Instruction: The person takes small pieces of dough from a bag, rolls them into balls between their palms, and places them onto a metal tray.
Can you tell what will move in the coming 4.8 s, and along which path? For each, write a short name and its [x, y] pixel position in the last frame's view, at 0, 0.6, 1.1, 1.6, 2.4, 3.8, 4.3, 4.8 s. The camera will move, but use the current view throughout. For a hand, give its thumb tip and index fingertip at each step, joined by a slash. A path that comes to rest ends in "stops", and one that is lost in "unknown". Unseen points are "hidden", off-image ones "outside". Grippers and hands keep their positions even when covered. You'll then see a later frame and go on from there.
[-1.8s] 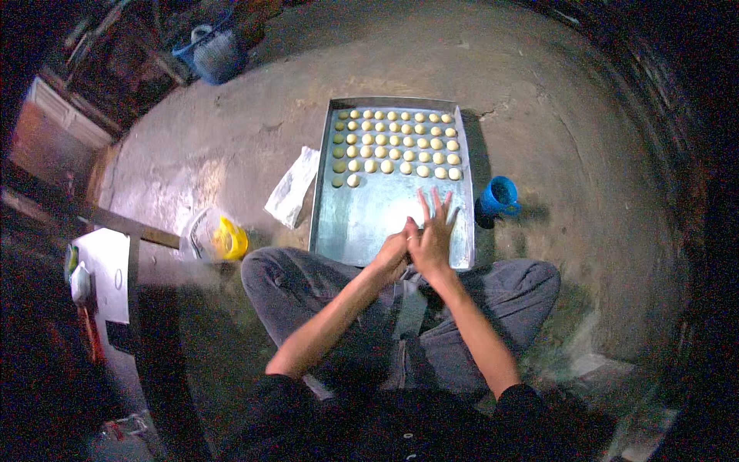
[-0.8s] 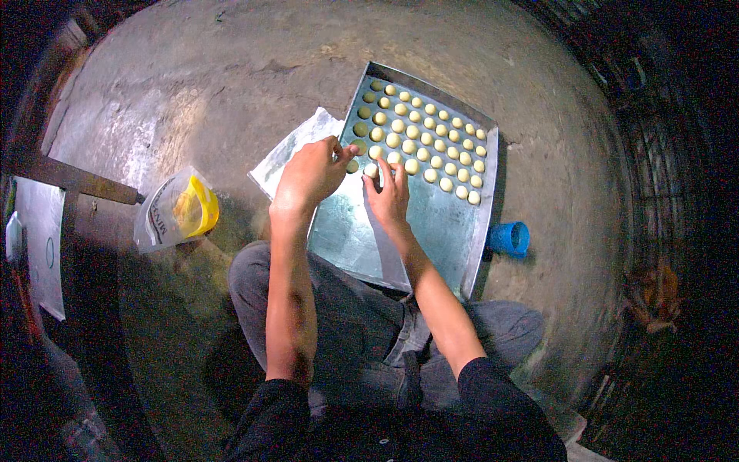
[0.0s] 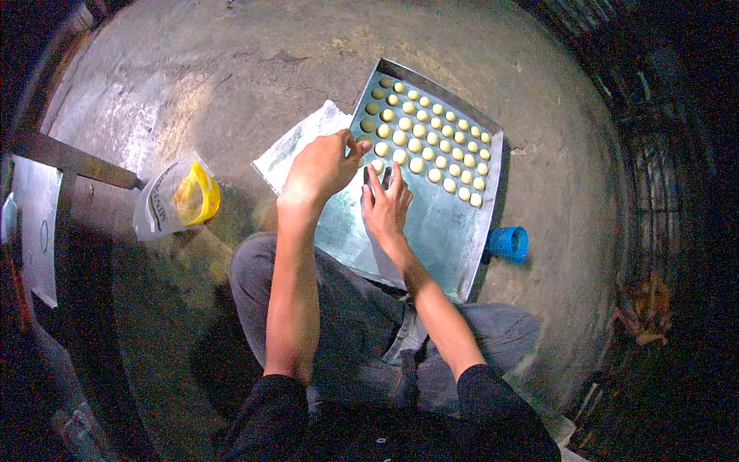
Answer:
left hand: [368, 145]/[349, 151] [367, 145]/[351, 148] [367, 147]/[349, 152] [368, 148]/[348, 151] [368, 147]/[350, 152] [369, 147]/[351, 153] [367, 146]/[348, 153] [388, 174]/[384, 174]
right hand: [366, 188]/[370, 165] [369, 191]/[370, 167] [368, 191]/[370, 166] [367, 190]/[370, 164] [367, 188]/[375, 162] [377, 177]/[384, 159] [375, 181]/[385, 164] [401, 211]/[409, 194]

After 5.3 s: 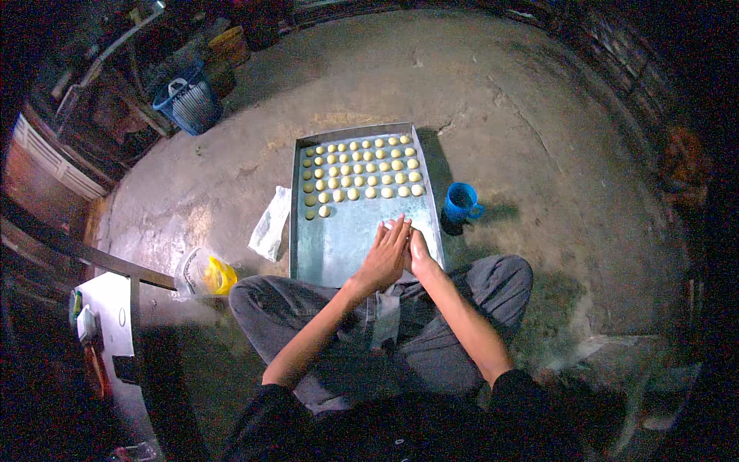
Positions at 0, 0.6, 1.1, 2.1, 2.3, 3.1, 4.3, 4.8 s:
left hand: [405, 248]/[408, 222] [385, 237]/[401, 231] [383, 239]/[400, 233] [380, 240]/[411, 227] [399, 237]/[430, 231] [391, 252]/[423, 243] [390, 241]/[423, 232] [381, 235]/[416, 227]
right hand: [405, 223]/[388, 222] [378, 235]/[394, 222] [389, 244]/[404, 235] [386, 255]/[403, 230] [412, 252]/[428, 233] [387, 278]/[405, 249] [390, 246]/[420, 227] [383, 262]/[411, 236]

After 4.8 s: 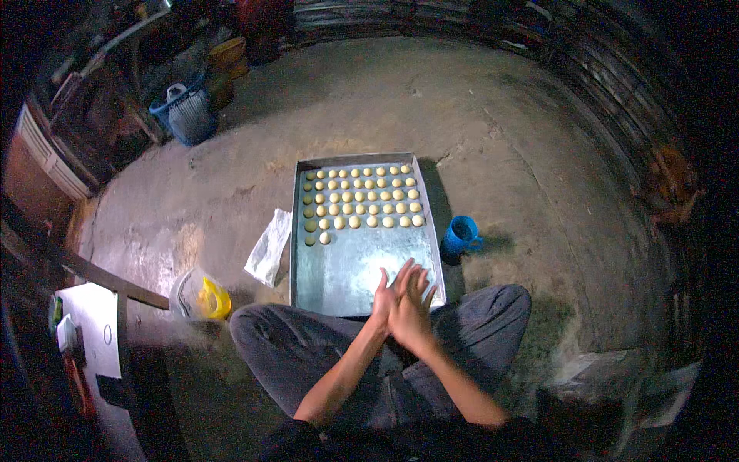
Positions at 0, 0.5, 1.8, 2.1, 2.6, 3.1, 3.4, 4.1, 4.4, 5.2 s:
left hand: [379, 266]/[413, 258] [375, 273]/[408, 258] [359, 253]/[395, 237] [349, 255]/[387, 237] [348, 254]/[381, 236] [340, 257]/[377, 237] unknown
right hand: [384, 293]/[410, 268] [354, 304]/[372, 264] [340, 250]/[346, 219] [332, 259]/[339, 230] [346, 260]/[347, 232] [340, 258]/[346, 227] [339, 259]/[345, 229] [357, 257]/[366, 235] [353, 249]/[362, 228] [331, 274]/[349, 235]

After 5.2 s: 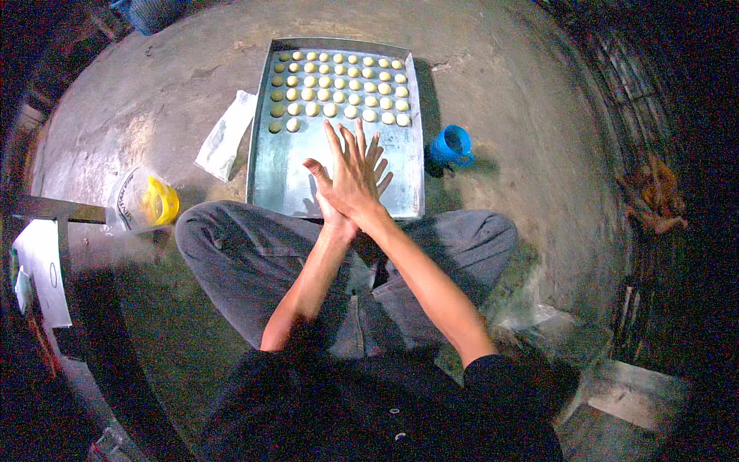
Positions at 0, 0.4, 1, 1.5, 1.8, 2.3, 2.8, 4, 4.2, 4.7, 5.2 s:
right hand: [302, 167]/[330, 123] [302, 209]/[340, 149] [296, 187]/[342, 134] [344, 119]/[363, 103] [348, 167]/[355, 139] [366, 162]/[377, 136] [359, 173]/[380, 147] [355, 185]/[368, 152] [403, 160]/[402, 145] [431, 164]/[410, 155] [365, 176]/[356, 174]

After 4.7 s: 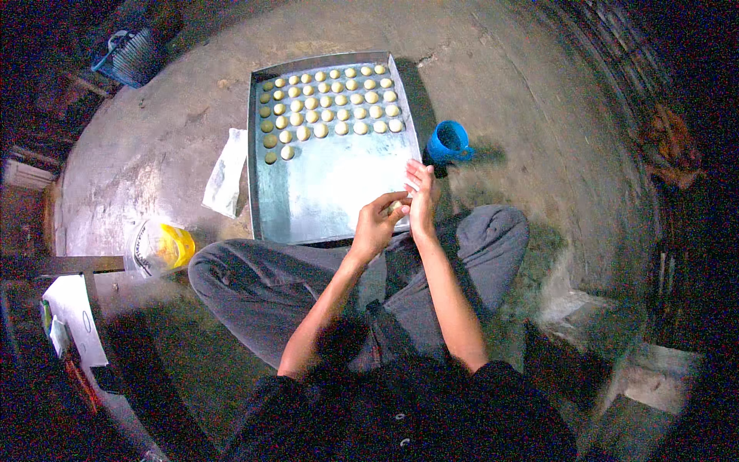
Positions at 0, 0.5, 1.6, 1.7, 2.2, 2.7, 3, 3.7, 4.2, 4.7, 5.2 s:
pale yellow dough ball: [396, 207] hidden [368, 185] [367, 184] [369, 187] [370, 179] [372, 178] [348, 198] [356, 208] [353, 212] [356, 216]
left hand: [407, 206]/[406, 195] [355, 180]/[364, 178] [364, 190]/[366, 179] [364, 188]/[367, 181] [366, 178]/[366, 178] [362, 172]/[364, 177] [363, 173]/[366, 177] [330, 152]/[378, 148] [322, 170]/[371, 157] [323, 167]/[374, 152] [331, 169]/[380, 159]
right hand: [429, 166]/[408, 161] [367, 190]/[358, 189] [374, 186]/[369, 185] [373, 186]/[369, 186] [376, 182]/[370, 181] [378, 180]/[376, 178] [371, 184]/[376, 177] [376, 175]/[372, 155] [334, 147]/[328, 131] [325, 146]/[317, 135] [327, 148]/[324, 131]

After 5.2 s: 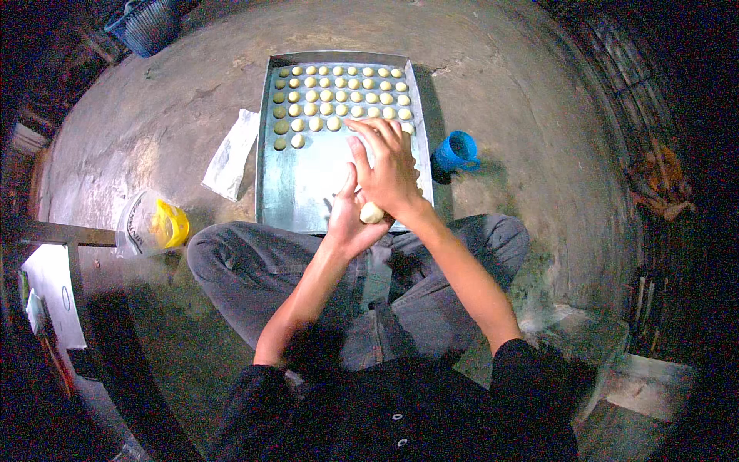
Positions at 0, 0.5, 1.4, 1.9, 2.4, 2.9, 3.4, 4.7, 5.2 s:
pale yellow dough ball: [372, 211] [371, 210] [367, 210] [370, 211] [368, 212] hidden hidden [381, 230] hidden
left hand: [351, 161]/[399, 159] [355, 162]/[396, 158] [356, 165]/[395, 159] [349, 165]/[395, 157] [344, 162]/[390, 158] [371, 179]/[394, 171] [364, 183]/[394, 171] [364, 177]/[420, 175] [352, 178]/[403, 165]
right hand: [353, 140]/[352, 122] [344, 155]/[345, 125] [344, 151]/[347, 119] [328, 155]/[339, 113] [353, 155]/[352, 129] [357, 186]/[395, 158] [345, 218]/[380, 179] [381, 196]/[408, 143] [350, 179]/[361, 150]

